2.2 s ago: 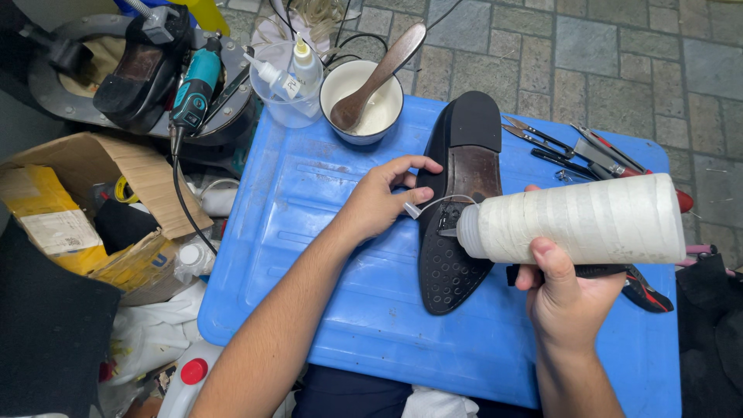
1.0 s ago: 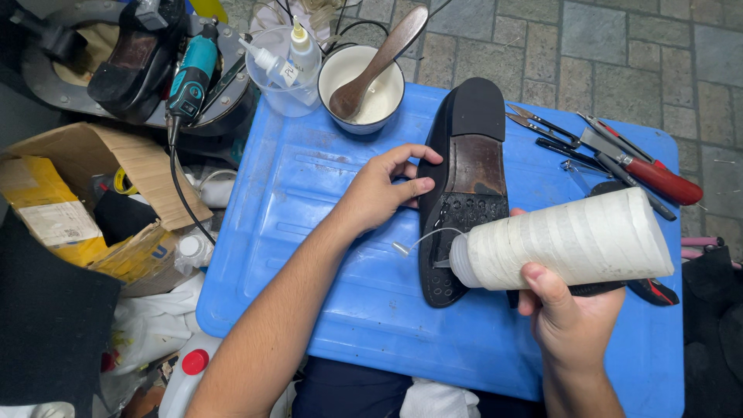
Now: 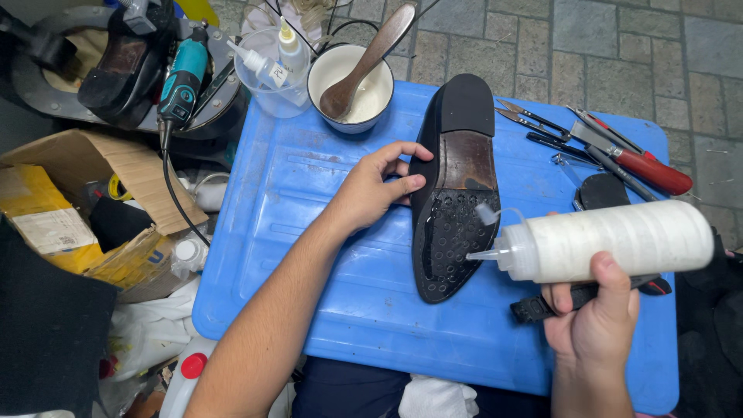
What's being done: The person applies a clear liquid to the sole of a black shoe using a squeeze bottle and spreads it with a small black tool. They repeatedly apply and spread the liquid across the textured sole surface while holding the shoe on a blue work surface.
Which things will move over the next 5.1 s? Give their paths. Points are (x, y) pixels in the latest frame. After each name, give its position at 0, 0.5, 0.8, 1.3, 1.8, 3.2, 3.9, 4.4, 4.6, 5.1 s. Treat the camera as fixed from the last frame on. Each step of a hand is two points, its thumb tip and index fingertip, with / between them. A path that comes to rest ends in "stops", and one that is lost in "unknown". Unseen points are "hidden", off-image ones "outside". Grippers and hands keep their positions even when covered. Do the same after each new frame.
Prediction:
black leather shoe: (455, 186) (449, 196) (446, 204) stops
large white squeeze bottle: (601, 244) (604, 225) (595, 218) (599, 207) stops
black spreading brush: (578, 296) (564, 296) (555, 292) (526, 308) (535, 235) (511, 252) (529, 241) (516, 246) (519, 252) (510, 258)
left hand: (422, 181)/(430, 158) (421, 204)/(428, 169) (418, 212)/(427, 175) (417, 216)/(431, 174) (419, 226)/(435, 179) (424, 224)/(439, 175) stops
right hand: (606, 254)/(580, 227) (640, 222)/(553, 213) (623, 220)/(547, 215) (590, 242)/(540, 262) (527, 234)/(522, 217) (483, 243)/(493, 229) (500, 239)/(507, 226) (488, 245)/(494, 230) (487, 245)/(494, 231) (484, 253)/(490, 238)

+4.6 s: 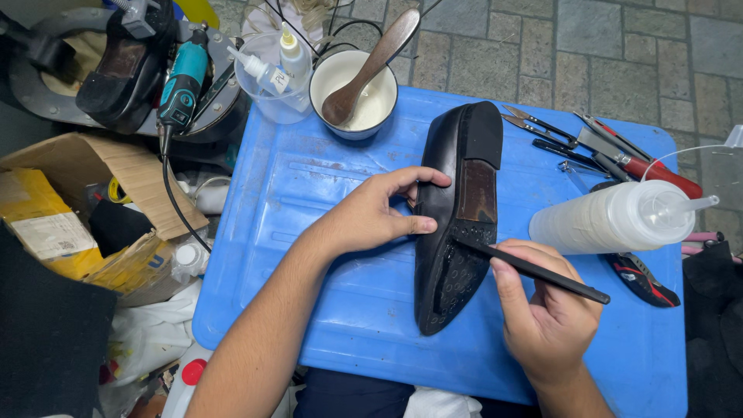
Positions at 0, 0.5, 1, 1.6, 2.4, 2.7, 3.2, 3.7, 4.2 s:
black leather shoe: (459, 215) (459, 215) (458, 213) (461, 215) (459, 216) (457, 215) (463, 212) (464, 196) (463, 191)
black spreading brush: (531, 268) (521, 273) (530, 286) (518, 287) (510, 305) (519, 306) (551, 288) (527, 253) (504, 281)
left hand: (432, 235)/(448, 183) (432, 234)/(448, 184) (430, 233)/(446, 182) (433, 236)/(449, 184) (432, 236)/(447, 185) (431, 235)/(447, 184) (441, 214)/(438, 199) (445, 181)/(443, 179) (443, 180)/(443, 174)
right hand: (497, 260)/(504, 246) (494, 268)/(500, 252) (499, 282)/(506, 267) (490, 276)/(499, 262) (483, 291)/(492, 278) (488, 294)/(496, 283) (524, 287)/(525, 276) (502, 249)/(508, 238) (476, 264)/(486, 252)

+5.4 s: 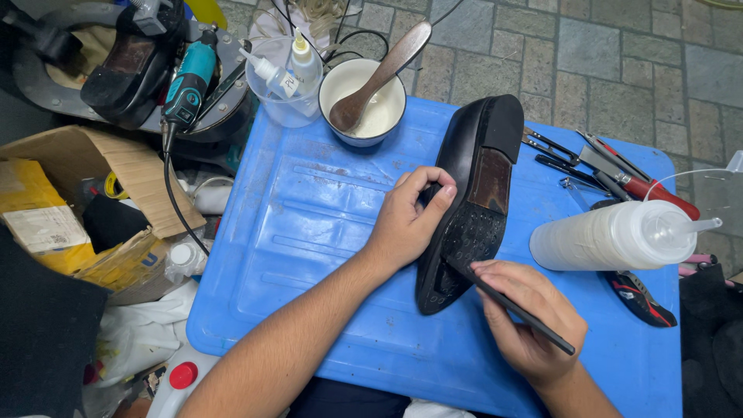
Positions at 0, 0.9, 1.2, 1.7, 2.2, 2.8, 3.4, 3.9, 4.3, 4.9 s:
black spreading brush: (511, 305) (514, 291) (520, 297) (523, 298) (500, 306) (494, 334) (504, 316) (493, 322) (489, 328) (482, 349)
right hand: (479, 285)/(489, 270) (485, 277)/(495, 261) (488, 282)/(495, 269) (489, 286)/(495, 273) (474, 292)/(483, 277) (467, 314)/(473, 301) (477, 301)/(485, 290) (469, 308)/(476, 294) (468, 313)/(470, 296) (469, 334)/(465, 316)

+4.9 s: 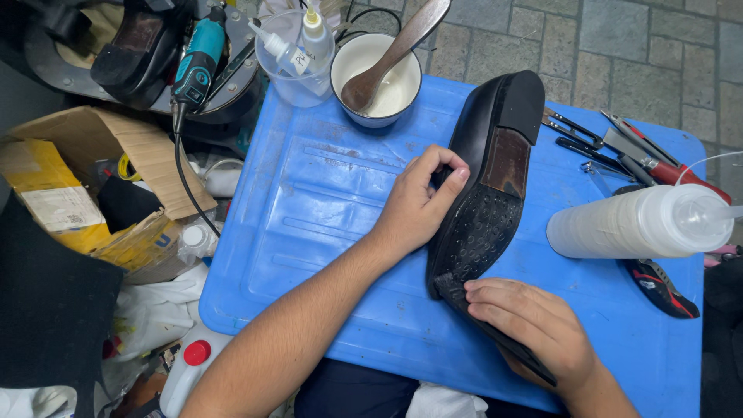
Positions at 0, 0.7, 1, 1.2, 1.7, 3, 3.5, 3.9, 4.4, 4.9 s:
black spreading brush: (495, 333) (521, 317) (516, 313) (517, 301) (519, 292) (552, 265) (518, 262) (529, 258) (532, 241) (512, 252)
left hand: (463, 173)/(459, 168) (455, 183)/(458, 175) (409, 274)/(456, 194) (433, 314)/(454, 194) (441, 296)/(470, 206) (417, 184)/(413, 128) (433, 176)/(425, 130) stops
right hand: (481, 318)/(477, 300) (491, 302)/(500, 290) (489, 301)/(495, 291) (491, 296)/(494, 289) (495, 291)/(496, 286) (521, 258)/(529, 247) (490, 250)/(499, 235) (497, 245)/(506, 230) (502, 233)/(511, 218) (489, 245)/(498, 228)

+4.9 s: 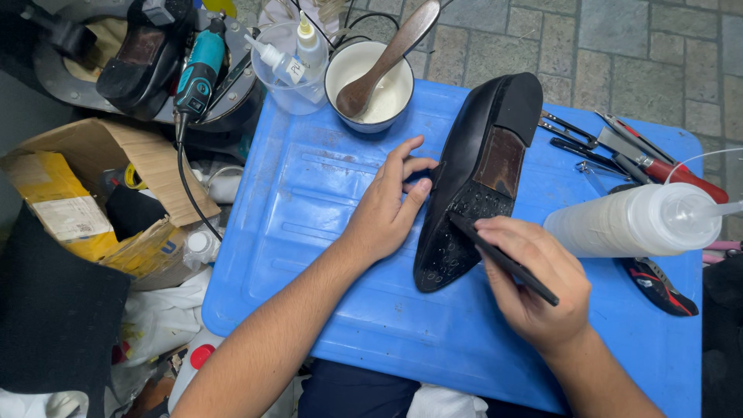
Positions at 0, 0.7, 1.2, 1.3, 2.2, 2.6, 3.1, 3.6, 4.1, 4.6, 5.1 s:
black spreading brush: (504, 259) (511, 311) (532, 311) (531, 330) (519, 316) (540, 323) (531, 286) (507, 312) (494, 322) (481, 324) (629, 319)
left hand: (426, 182)/(417, 138) (443, 153)/(431, 136) (439, 128)/(424, 131) (443, 125)/(428, 126) (440, 123)/(426, 126) (440, 123)/(426, 128) (444, 136)/(426, 133) (449, 143)/(432, 135) (450, 142)/(436, 135) (452, 142)/(437, 135) (445, 137)/(427, 131)
right hand: (482, 252)/(488, 235) (486, 291)/(490, 277) (503, 288)/(517, 275) (502, 304)/(513, 290) (495, 294)/(496, 278) (504, 297)/(507, 283) (502, 268)/(512, 253) (490, 299)/(485, 280) (481, 309)/(475, 291) (474, 314)/(469, 289) (623, 321)/(618, 313)

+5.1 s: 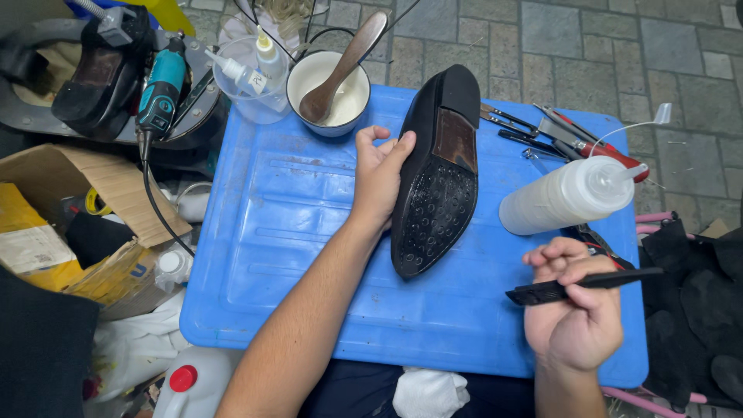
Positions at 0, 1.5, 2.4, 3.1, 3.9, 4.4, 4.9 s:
large white squeeze bottle: (567, 196) (564, 208) (558, 212) (576, 217) (552, 209) (540, 194) (540, 194)
black spreading brush: (580, 284) (577, 258) (578, 260) (587, 266) (523, 270) (501, 291) (532, 265)
left hand: (407, 136)/(391, 132) (393, 127)/(382, 107) (390, 123)/(364, 87) (386, 113)/(358, 80) (401, 128)/(372, 85) (403, 129)/(373, 84) (412, 130)/(383, 82)
right hand: (576, 287)/(572, 280) (533, 237)/(533, 202) (529, 241)/(530, 205) (560, 241)/(572, 180) (581, 210)/(525, 193) (538, 248)/(495, 253) (527, 265)/(519, 248)

